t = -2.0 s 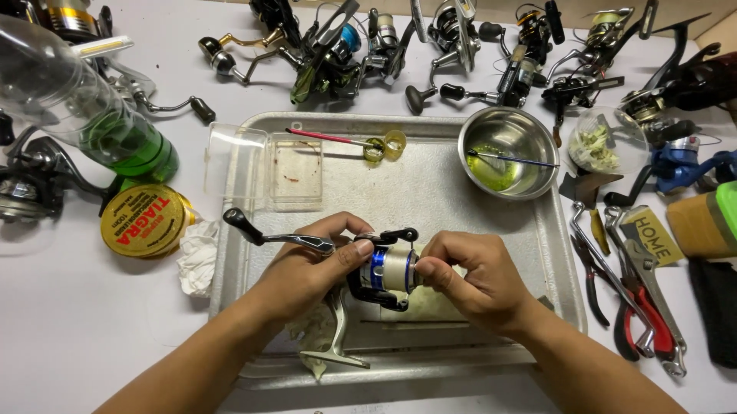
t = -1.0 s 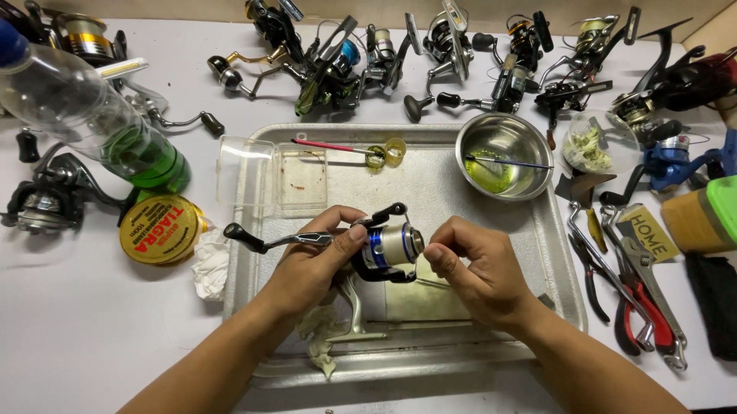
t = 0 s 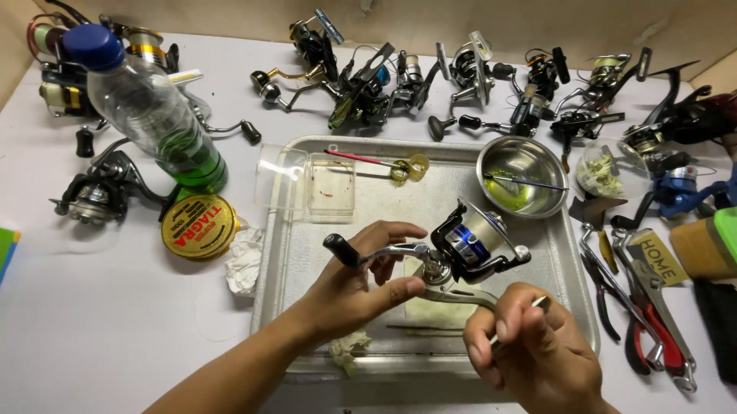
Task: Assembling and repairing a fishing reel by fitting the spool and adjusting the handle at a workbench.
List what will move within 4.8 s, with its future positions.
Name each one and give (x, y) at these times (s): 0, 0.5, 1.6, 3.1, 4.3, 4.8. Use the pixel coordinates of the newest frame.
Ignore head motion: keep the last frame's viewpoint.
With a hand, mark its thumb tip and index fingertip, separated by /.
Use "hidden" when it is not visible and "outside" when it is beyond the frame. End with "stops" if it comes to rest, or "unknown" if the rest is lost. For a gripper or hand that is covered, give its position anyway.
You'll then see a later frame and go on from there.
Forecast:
silver and black spinning reel with white line: (455, 255) (504, 241) (491, 257) (507, 271) (536, 263) (534, 272)
left hand: (421, 283)/(424, 236) (444, 331)/(430, 308) (406, 316)/(395, 309) (408, 335)/(412, 289) (409, 376)/(393, 316) (80, 169)/(67, 166)
right hand: (535, 311)/(509, 336) (540, 330)/(522, 352) (526, 339)/(510, 373) (603, 363)/(573, 397) (644, 354)/(626, 405) (655, 370)/(638, 407)

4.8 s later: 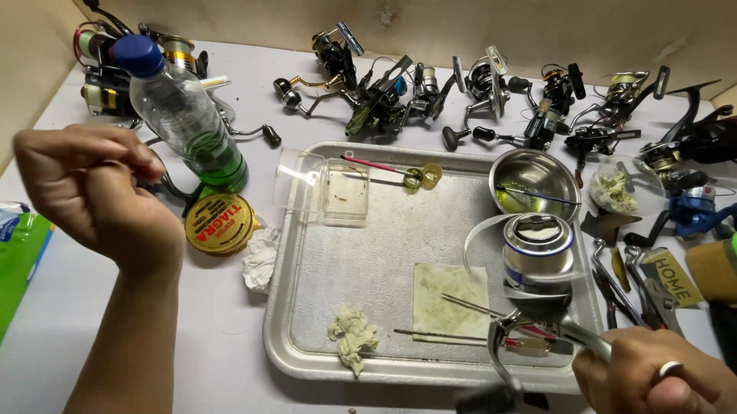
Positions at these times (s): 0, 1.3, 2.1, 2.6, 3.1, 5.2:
silver and black spinning reel with white line: (538, 279) (505, 248) (386, 117) (287, 68) (227, 39) (320, 37)
left hand: (120, 164)/(109, 161) (99, 172)/(68, 150) (112, 163)/(91, 152) (115, 154)/(94, 148) (115, 152)/(100, 145) unknown
right hand: (651, 378)/outside (581, 302)/(582, 343) (438, 91)/(451, 141) unknown

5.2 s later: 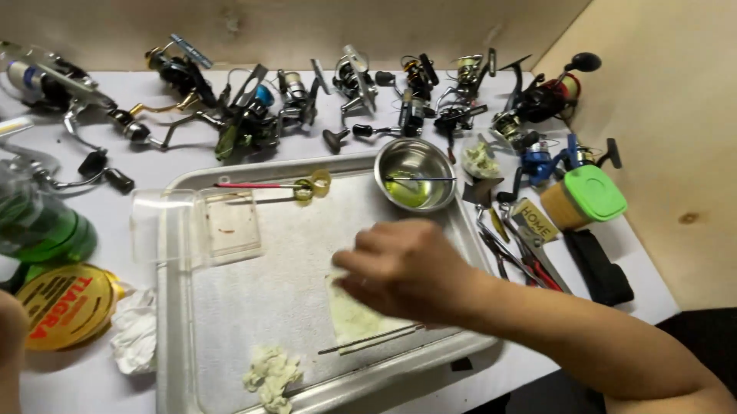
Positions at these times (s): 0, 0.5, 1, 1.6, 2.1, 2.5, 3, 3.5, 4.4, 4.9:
blue spinning reel with silver spool: (538, 161) (538, 161) (538, 161) (679, 118) (723, 92) (505, 184) (365, 261) (359, 266) (371, 281) (372, 282)
right hand: (342, 276)/(356, 266) (621, 125)/(626, 132) (633, 139)/(651, 145) (689, 95)/(684, 129) (704, 92)/(702, 123) (545, 205)/(559, 211) (428, 279)/(440, 276) (414, 280)/(424, 270) (424, 264)/(420, 259) (439, 263)/(429, 263)

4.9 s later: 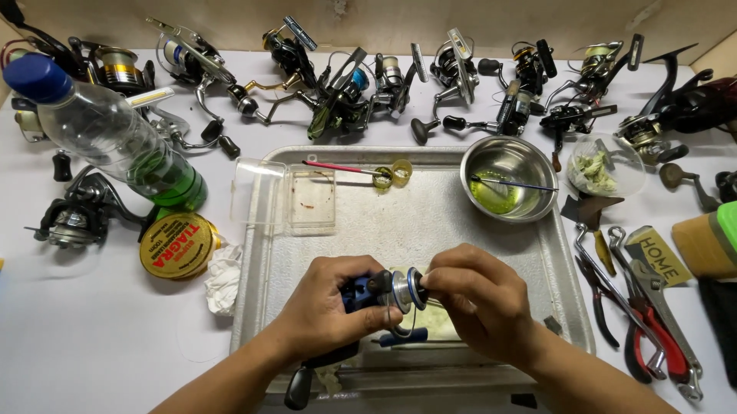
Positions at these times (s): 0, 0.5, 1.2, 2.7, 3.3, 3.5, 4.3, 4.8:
left hand: (401, 315)/(385, 300) (397, 310)/(378, 264) (396, 305)/(379, 259) (393, 292)/(381, 251) (401, 312)/(379, 262) (403, 308)/(378, 261) (391, 296)/(388, 266) (392, 299)/(387, 269)
right hand: (439, 284)/(428, 282) (424, 278)/(422, 282) (429, 277)/(423, 270) (422, 271)/(427, 292) (425, 279)/(417, 276) (426, 278)/(418, 270) (421, 270)/(426, 284) (424, 284)/(425, 292)

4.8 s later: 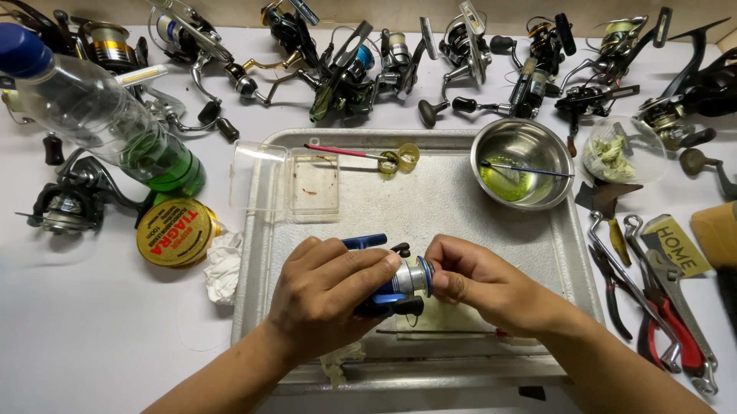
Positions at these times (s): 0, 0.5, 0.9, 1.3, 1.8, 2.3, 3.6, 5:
blue spinning reel with silver spool: (387, 284) (382, 272) (385, 277) (377, 277) (382, 275) (381, 269) (384, 277) (384, 276)
left hand: (401, 293)/(395, 262) (398, 282)/(388, 251) (395, 285)/(396, 260) (412, 307)/(386, 255) (406, 289)/(393, 251) (409, 292)/(390, 244) (397, 283)/(389, 262) (384, 276)/(390, 267)
right hand: (434, 277)/(434, 285) (432, 259)/(426, 260) (432, 266)/(436, 282) (434, 271)/(430, 261) (430, 259)/(429, 272) (436, 262)/(430, 262) (435, 268)/(432, 277) (432, 256)/(438, 285)

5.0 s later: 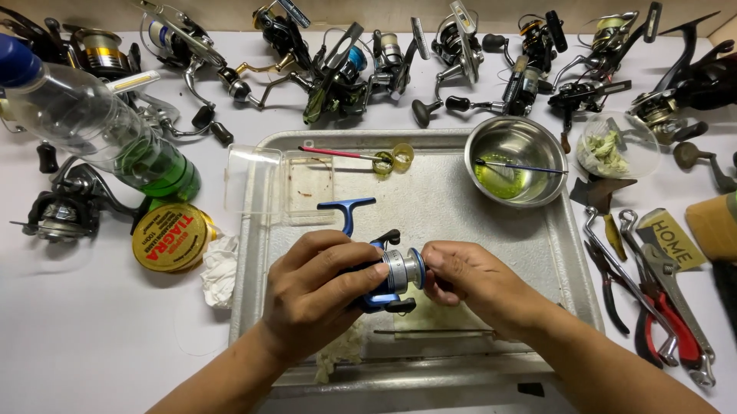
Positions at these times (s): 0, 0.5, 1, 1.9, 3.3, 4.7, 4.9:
left hand: (377, 276)/(382, 267) (383, 278)/(377, 264) (371, 271)/(378, 261) (382, 277)/(383, 256) (376, 283)/(387, 270) (384, 289)/(395, 282) (389, 290)/(387, 266)
right hand: (426, 256)/(433, 284) (430, 261)/(422, 263) (431, 264)/(430, 277) (427, 265)/(425, 261) (429, 275)/(426, 275) (436, 274)/(433, 277) (442, 272)/(434, 263)

